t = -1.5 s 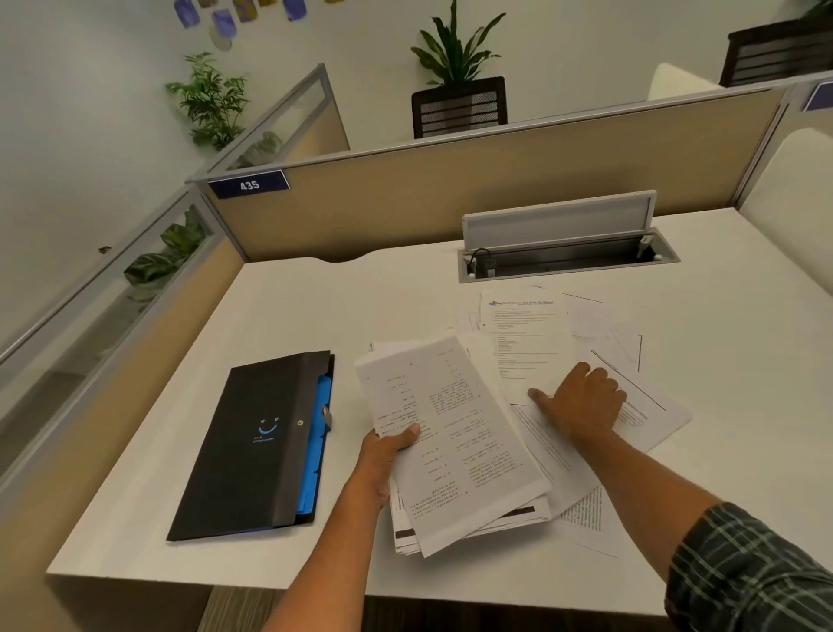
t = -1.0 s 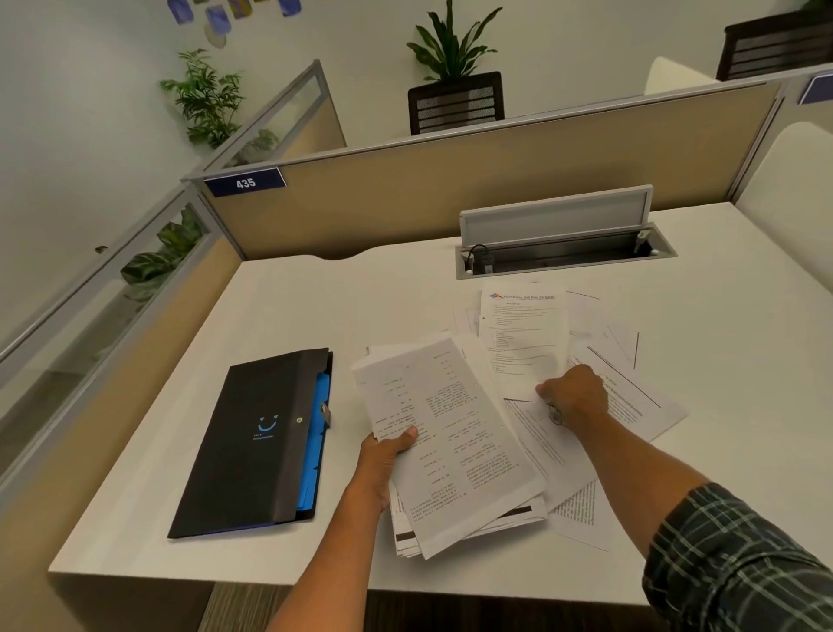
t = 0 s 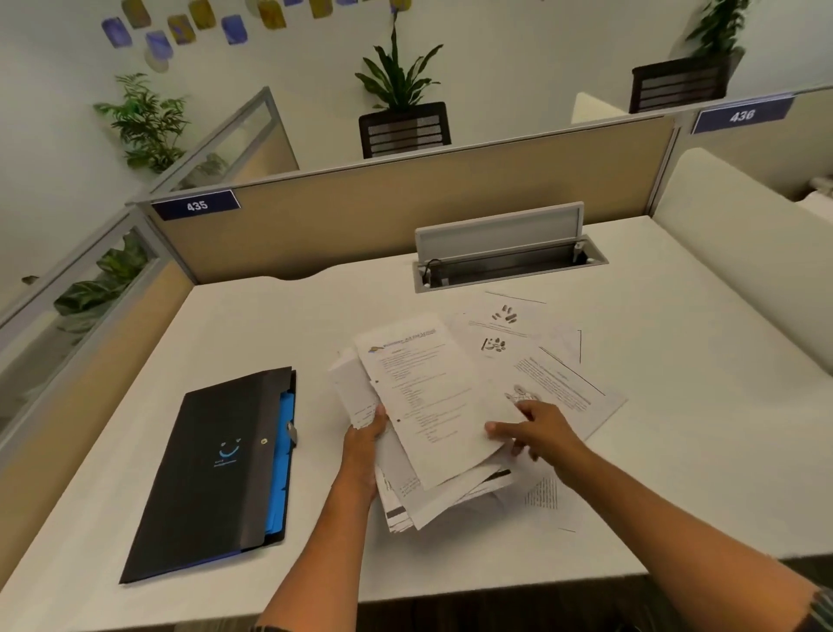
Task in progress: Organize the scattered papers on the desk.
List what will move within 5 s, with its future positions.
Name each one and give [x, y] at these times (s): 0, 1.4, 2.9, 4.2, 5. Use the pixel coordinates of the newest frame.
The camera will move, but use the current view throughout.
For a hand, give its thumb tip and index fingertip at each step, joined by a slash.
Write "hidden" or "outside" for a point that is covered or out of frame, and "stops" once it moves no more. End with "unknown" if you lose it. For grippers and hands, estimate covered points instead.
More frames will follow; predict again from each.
stack of printed papers: [423, 450] [457, 392] [384, 443] [460, 432] [420, 443]
sheet with colored letterhead: [431, 396] [464, 394] [390, 440] hidden hidden
sheet with circular diagram: [549, 391] [549, 391] [536, 401] [472, 410] [429, 422]
left hand: [386, 407]/[391, 405] [440, 410]/[427, 372] [361, 441]/[351, 431] [400, 390]/[432, 402] [396, 454]/[394, 442]
right hand: [488, 425]/[505, 426] [484, 403]/[482, 364] [500, 461]/[495, 456] [481, 408]/[492, 383] [507, 394]/[518, 370]

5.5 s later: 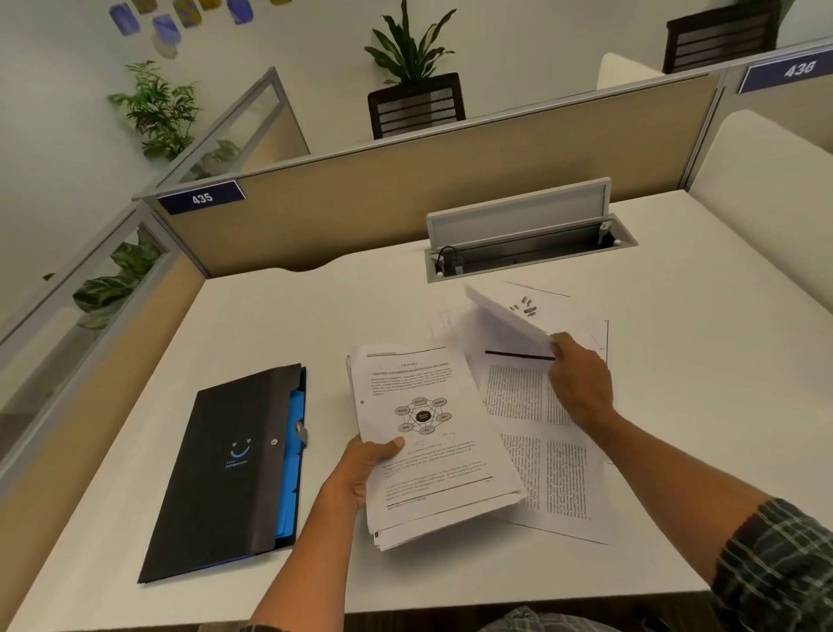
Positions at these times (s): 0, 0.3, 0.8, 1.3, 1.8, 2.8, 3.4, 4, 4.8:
stack of printed papers: [431, 439] [443, 437] [465, 446] [493, 400] [486, 385] [534, 368] [621, 368] [615, 366] [508, 409]
sheet with two illustrations: [513, 321] [471, 316] [464, 407] [510, 415] [515, 435] [556, 388] [656, 378] [648, 381] hidden
two-column text sheet: [543, 444] [543, 444] [543, 444] [543, 444] [543, 444] [543, 444] [543, 444] [439, 410] [514, 420]
left hand: [406, 449]/[405, 435] [417, 441]/[416, 425] [426, 432]/[435, 422] [421, 372]/[449, 384] [461, 405]/[452, 379] [457, 396]/[464, 411] [516, 454]/[461, 433] [405, 429]/[401, 420] [448, 411]/[441, 404]
right hand: [561, 351]/[552, 351] [530, 384]/[501, 371] [530, 357]/[537, 340] [518, 405]/[520, 382] [519, 396]/[520, 366] [565, 379]/[569, 375] [649, 384]/[655, 379] [643, 378]/[647, 372] [533, 400]/[530, 390]

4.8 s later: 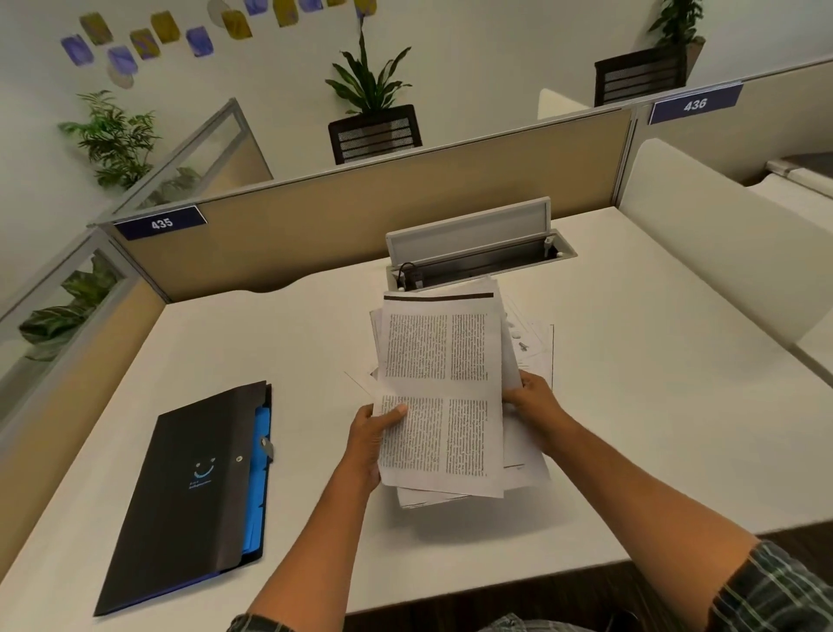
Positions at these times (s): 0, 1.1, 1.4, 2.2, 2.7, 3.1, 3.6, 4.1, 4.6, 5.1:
stack of printed papers: [462, 407] [412, 414] [396, 431] [385, 426] [372, 415] [391, 416] [401, 418] [412, 423] [443, 414] [432, 389]
two-column text sheet: [441, 392] [390, 362] [377, 381] [362, 345] [357, 337] [383, 353] [393, 371] [383, 393] hidden hidden
worksheet with rows of pictures: [519, 339] [519, 339] [519, 339] [519, 339] [449, 295] [479, 315] [483, 277] [430, 335] [431, 366] [413, 366]
left hand: [407, 412]/[401, 407] [384, 431]/[381, 419] [364, 439]/[358, 432] [357, 436]/[351, 427] [346, 427]/[340, 418] [363, 427]/[360, 418] [371, 426]/[366, 419] [390, 407]/[387, 398] [402, 398]/[414, 405] [411, 404]/[401, 377]
right hand: [483, 395]/[481, 388] [444, 382]/[439, 376] [454, 398]/[460, 348] [474, 369]/[463, 365] [516, 359]/[509, 350] [518, 361]/[543, 343] [538, 316]/[537, 302] [483, 362]/[481, 353] [461, 393]/[460, 376] [459, 394]/[460, 356]

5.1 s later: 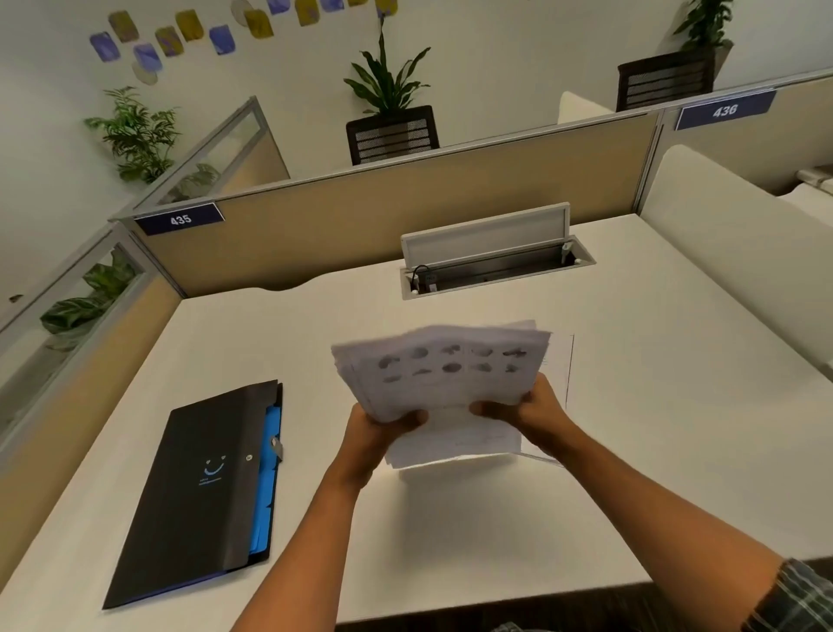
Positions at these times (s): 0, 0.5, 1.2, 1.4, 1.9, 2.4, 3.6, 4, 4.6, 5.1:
stack of printed papers: [446, 397] [446, 412] [405, 435] [394, 435] [396, 431] [405, 431] [406, 430] [438, 427] [427, 396] [431, 406]
worksheet with rows of pictures: [449, 397] [449, 417] [408, 435] [397, 435] [399, 431] [407, 431] [358, 390] [451, 502] hidden hidden
article sheet with gray photo: [467, 391] [467, 391] [467, 391] [467, 391] [458, 390] [475, 394] [431, 381] [443, 389] [428, 381] [427, 413]
left hand: [424, 412]/[415, 384] [426, 433]/[415, 405] [378, 444]/[372, 439] [369, 447]/[362, 441] [371, 441]/[364, 435] [380, 441]/[374, 436] [388, 417]/[382, 409] [398, 407]/[406, 413] [409, 410]/[401, 388] [416, 434]/[405, 401]
right hand: [474, 404]/[476, 365] [472, 423]/[472, 390] [493, 447]/[503, 410] [480, 451]/[500, 405] [473, 419]/[494, 402] [504, 408]/[512, 405] [496, 384]/[496, 374] [467, 391]/[464, 375] [455, 387]/[459, 363] [456, 418]/[456, 387]

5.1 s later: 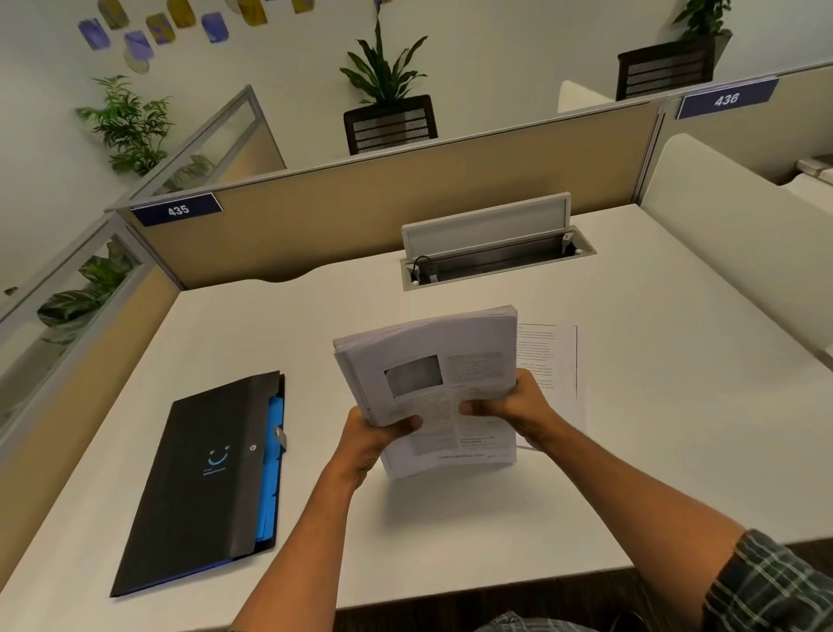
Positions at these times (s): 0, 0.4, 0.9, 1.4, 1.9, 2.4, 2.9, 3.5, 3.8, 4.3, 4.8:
stack of printed papers: [436, 394] [434, 389] [411, 413] [417, 413] [418, 413] [420, 415] [421, 417] [420, 416] [423, 412] [412, 409] [412, 415]
article sheet with gray photo: [440, 396] [438, 390] [417, 413] [423, 413] [423, 413] [426, 416] [427, 417] [426, 416] [429, 413] [418, 409] [372, 370]
thin bunch of text pages: [549, 369] [549, 369] [549, 369] [530, 368] [534, 371] [538, 377] [547, 376] [549, 370] [552, 368] [580, 271] [464, 373]
left hand: [421, 422]/[410, 390] [415, 413]/[406, 398] [389, 426]/[380, 423] [394, 424]/[386, 420] [395, 425]/[387, 419] [396, 425]/[387, 421] [398, 427]/[389, 423] [396, 426]/[388, 422] [401, 423]/[393, 418] [393, 420]/[384, 418] [397, 420]/[398, 415]
right hand: [462, 406]/[461, 375] [461, 409]/[462, 386] [512, 415]/[563, 391] [539, 413]/[586, 398] [550, 409]/[582, 390] [567, 404]/[580, 388] [567, 405]/[576, 389] [566, 411]/[573, 394] [567, 396]/[570, 394] [598, 330]/[603, 324] [506, 390]/[521, 361]

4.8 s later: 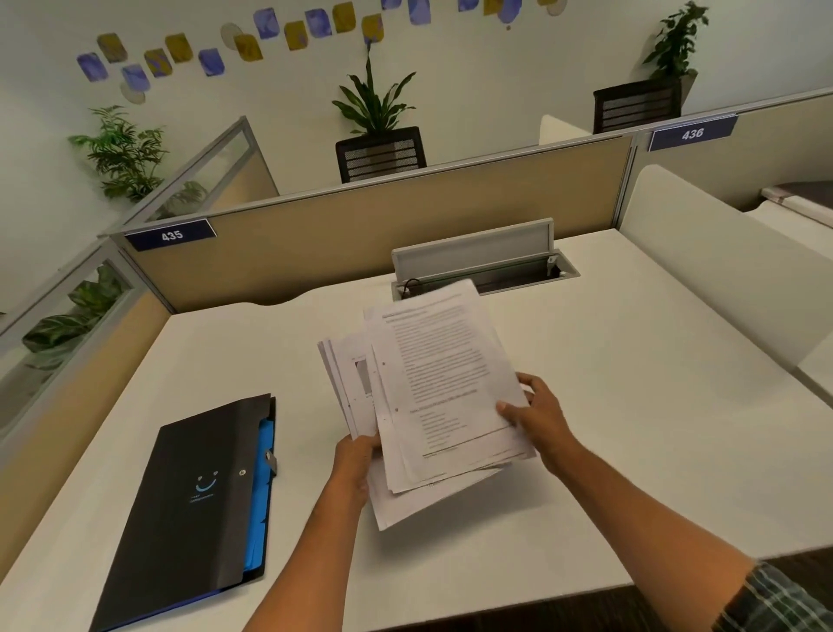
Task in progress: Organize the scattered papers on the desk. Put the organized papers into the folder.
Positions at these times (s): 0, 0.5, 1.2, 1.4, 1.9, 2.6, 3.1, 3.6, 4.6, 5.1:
stack of printed papers: [404, 437] [447, 438] [439, 394] [450, 409] [459, 408] [410, 366] [430, 350] [465, 393] [420, 379] [443, 375]
thin bunch of text pages: [448, 384] [465, 413] [444, 394] [450, 412] [459, 415] [410, 366] [430, 350] [465, 398] [420, 379] [443, 375]
left hand: [388, 441]/[389, 436] [405, 431]/[410, 429] [419, 409]/[406, 379] [425, 426]/[415, 392] [439, 423]/[427, 389] [414, 404]/[403, 389] [415, 382]/[402, 366] [434, 409]/[426, 378] [418, 406]/[418, 398] [393, 406]/[386, 389]
right hand: [495, 409]/[509, 381] [490, 389]/[481, 382] [474, 391]/[474, 360] [483, 410]/[480, 369] [482, 407]/[482, 374] [504, 396]/[504, 379] [511, 384]/[511, 373] [492, 392]/[498, 352] [503, 395]/[507, 378] [505, 377]/[511, 356]

